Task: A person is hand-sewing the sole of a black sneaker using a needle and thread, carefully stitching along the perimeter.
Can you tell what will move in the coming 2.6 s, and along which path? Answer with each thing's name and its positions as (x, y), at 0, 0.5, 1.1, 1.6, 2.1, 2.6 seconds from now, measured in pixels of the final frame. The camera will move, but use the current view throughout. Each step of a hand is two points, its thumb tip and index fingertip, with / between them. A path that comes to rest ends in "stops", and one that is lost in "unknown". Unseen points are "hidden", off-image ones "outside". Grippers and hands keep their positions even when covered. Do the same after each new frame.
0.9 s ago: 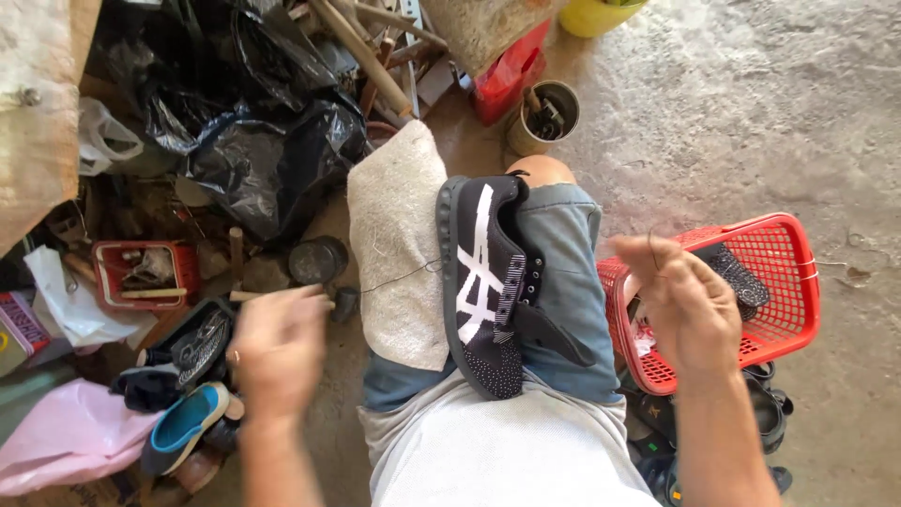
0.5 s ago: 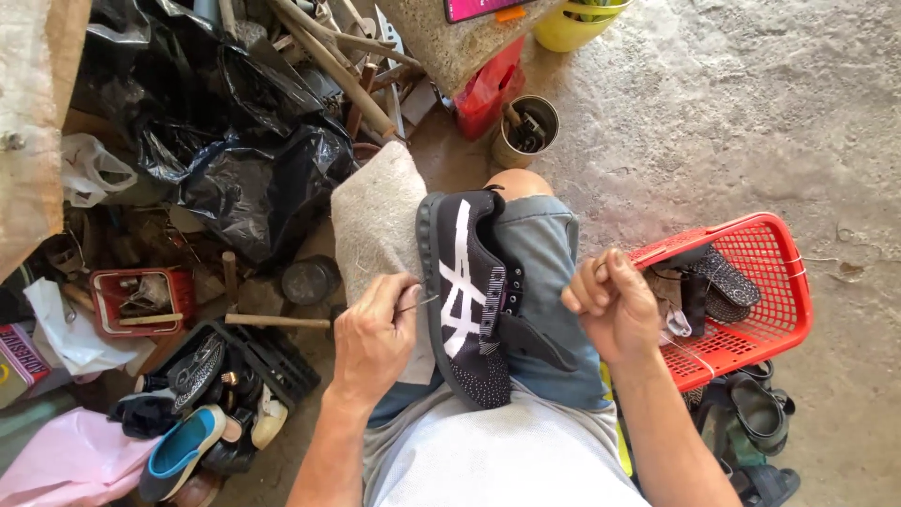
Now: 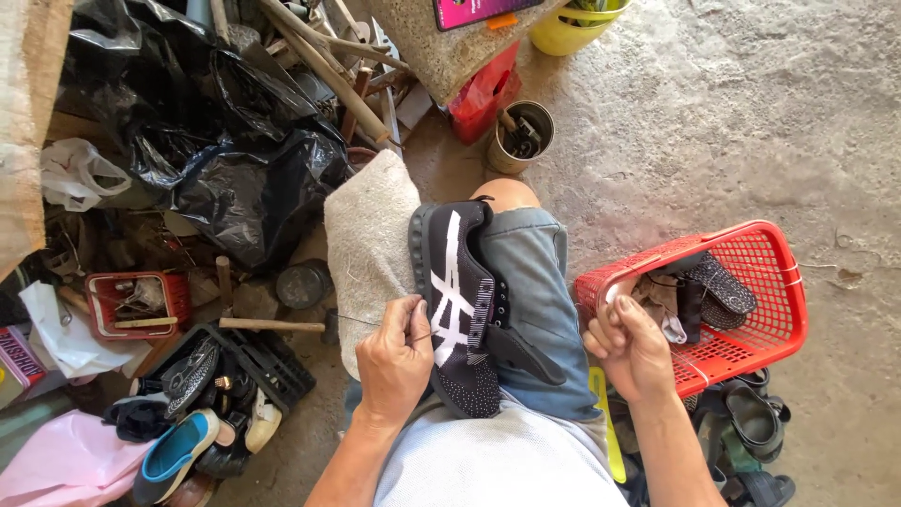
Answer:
right hand: (620, 302)/(618, 323) (630, 303)/(629, 324) (638, 306)/(635, 325) (610, 282)/(612, 274) (492, 293)/(495, 269) (489, 306)/(483, 294)

